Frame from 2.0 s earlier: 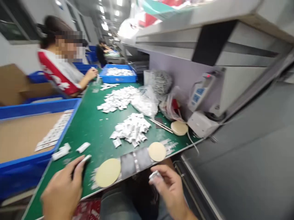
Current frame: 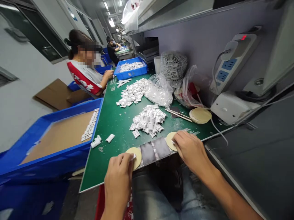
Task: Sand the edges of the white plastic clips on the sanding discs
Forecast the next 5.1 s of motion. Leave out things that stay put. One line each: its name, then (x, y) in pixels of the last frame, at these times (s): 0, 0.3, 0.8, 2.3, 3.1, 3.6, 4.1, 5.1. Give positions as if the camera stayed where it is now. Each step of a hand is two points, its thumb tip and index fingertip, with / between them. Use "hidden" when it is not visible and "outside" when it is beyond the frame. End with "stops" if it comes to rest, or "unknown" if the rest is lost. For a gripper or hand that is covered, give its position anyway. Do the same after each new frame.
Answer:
white plastic clip: (134, 156) (132, 157) (133, 155) (132, 159) (131, 168) (127, 155) (132, 156) (132, 159)
white plastic clip: (173, 141) (174, 142) (174, 140) (176, 144) (177, 151) (179, 135) (175, 138) (175, 142)
left hand: (133, 157)/(133, 156) (132, 160)/(132, 159) (132, 158)/(133, 158) (130, 157)/(133, 156) (132, 164)/(133, 165) (129, 156)/(127, 155) (131, 158)/(132, 156) (131, 159)/(133, 156)
right hand: (177, 140)/(176, 144) (176, 140)/(175, 143) (176, 140)/(174, 143) (178, 140)/(177, 143) (180, 147)/(176, 149) (181, 138)/(177, 135) (179, 140)/(175, 135) (179, 139)/(178, 141)

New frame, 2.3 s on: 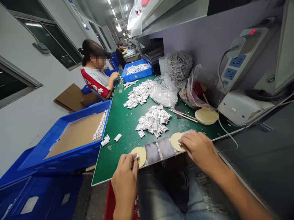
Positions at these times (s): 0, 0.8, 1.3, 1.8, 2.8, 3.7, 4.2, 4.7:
white plastic clip: (137, 156) (136, 165) (133, 152) (137, 154) (137, 157) (137, 163) (138, 167) (138, 155)
white plastic clip: (180, 143) (180, 149) (182, 133) (179, 137) (179, 141) (178, 143) (179, 149) (178, 139)
left hand: (136, 154)/(138, 154) (137, 161)/(138, 162) (134, 153)/(132, 153) (136, 156)/(137, 154) (136, 156)/(138, 154) (135, 157)/(138, 155) (136, 167)/(139, 165) (136, 155)/(137, 154)
right hand: (182, 138)/(181, 142) (183, 146)/(180, 148) (184, 137)/(180, 134) (183, 139)/(178, 134) (182, 138)/(182, 140) (181, 138)/(180, 140) (183, 149)/(180, 148) (180, 138)/(177, 137)

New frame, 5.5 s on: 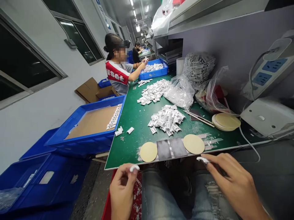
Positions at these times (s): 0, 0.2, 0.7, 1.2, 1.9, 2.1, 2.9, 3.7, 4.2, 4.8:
white plastic clip: (135, 168) (130, 168) (142, 149) (147, 141) (149, 133) (149, 159) (151, 135) hidden hidden hidden
white plastic clip: (203, 160) (202, 155) (195, 138) (195, 129) (189, 127) (195, 167) (184, 132) hidden hidden hidden
white plastic clip: (130, 130) (130, 130) (130, 130) (130, 130) (130, 130) (130, 130) (130, 130) (130, 130) (130, 132) (184, 119)
left hand: (137, 170)/(136, 171) (134, 167)/(133, 161) (147, 150)/(147, 147) (151, 148)/(147, 145) (151, 136)/(151, 135) (148, 152)/(148, 153) (155, 139)/(155, 137) (127, 123)/(127, 119) (112, 130)/(114, 127) (120, 130)/(117, 128)
right hand: (207, 165)/(201, 158) (205, 159)/(200, 149) (192, 139)/(189, 134) (193, 135)/(191, 134) (188, 131)/(185, 131) (196, 153)/(195, 155) (183, 134)/(183, 133) (169, 120)/(168, 114) (129, 135)/(126, 130) (180, 119)/(176, 116)

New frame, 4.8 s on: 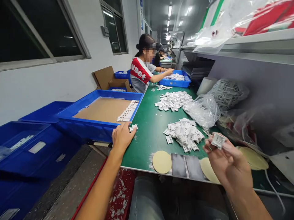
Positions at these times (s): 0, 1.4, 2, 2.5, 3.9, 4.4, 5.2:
white plastic clip: (218, 141) (212, 170) (210, 169) (212, 162) (212, 166) (192, 162) (217, 171)
white plastic clip: (131, 129) (167, 156) (166, 159) (169, 152) (165, 159) (182, 160) (167, 161)
left hand: (136, 127)/(132, 123) (163, 158)/(167, 156) (165, 161)/(165, 162) (164, 162)/(163, 163) (163, 160)/(162, 160) (178, 159)/(181, 159) (165, 160)/(166, 156)
right hand: (218, 141)/(212, 136) (221, 173)/(215, 171) (220, 171)/(215, 172) (221, 172)/(216, 175) (219, 169)/(215, 170) (200, 162)/(197, 165) (223, 173)/(216, 168)

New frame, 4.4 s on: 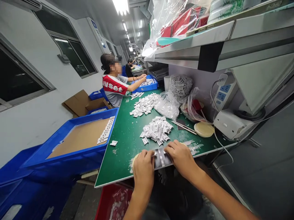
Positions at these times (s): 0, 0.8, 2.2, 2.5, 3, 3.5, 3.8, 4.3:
white plastic clip: (165, 151) (183, 150) (181, 143) (181, 147) (193, 156) (188, 143) (184, 143) (180, 134)
white plastic clip: (154, 153) (140, 160) (136, 156) (141, 158) (139, 188) (136, 171) (136, 159) (139, 151)
left hand: (152, 154)/(155, 152) (140, 160)/(141, 156) (137, 158)/(138, 155) (139, 158)/(140, 160) (137, 182)/(136, 188) (131, 170)/(132, 168) (136, 159)/(136, 156) (141, 154)/(140, 153)
right hand: (168, 149)/(166, 152) (185, 149)/(180, 147) (183, 145)/(178, 143) (182, 147)/(180, 148) (192, 157)/(188, 152) (184, 142)/(184, 134) (181, 145)/(181, 142) (177, 140)/(177, 143)

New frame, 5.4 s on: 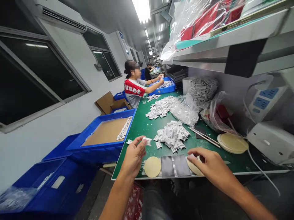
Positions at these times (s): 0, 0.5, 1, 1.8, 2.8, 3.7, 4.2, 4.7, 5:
white plastic clip: (192, 157) (179, 167) (183, 150) (185, 143) (188, 145) stops
white plastic clip: (147, 141) (138, 143) (158, 153) (152, 141) (153, 135) stops
white plastic clip: (129, 142) (129, 142) (129, 142) (129, 142) hidden (126, 140) (125, 139) (142, 135) (166, 134)
left hand: (146, 139)/(145, 138) (136, 139)/(138, 139) (155, 154)/(155, 152) (150, 142)/(150, 141) (132, 142)/(132, 140) (123, 138)/(123, 137) (126, 136)/(123, 135) (139, 130)/(140, 131) (163, 126)/(165, 128)
right hand: (189, 154)/(187, 154) (175, 167)/(173, 165) (179, 150)/(179, 144) (183, 143)/(184, 142) (199, 147)/(198, 147) outside unknown

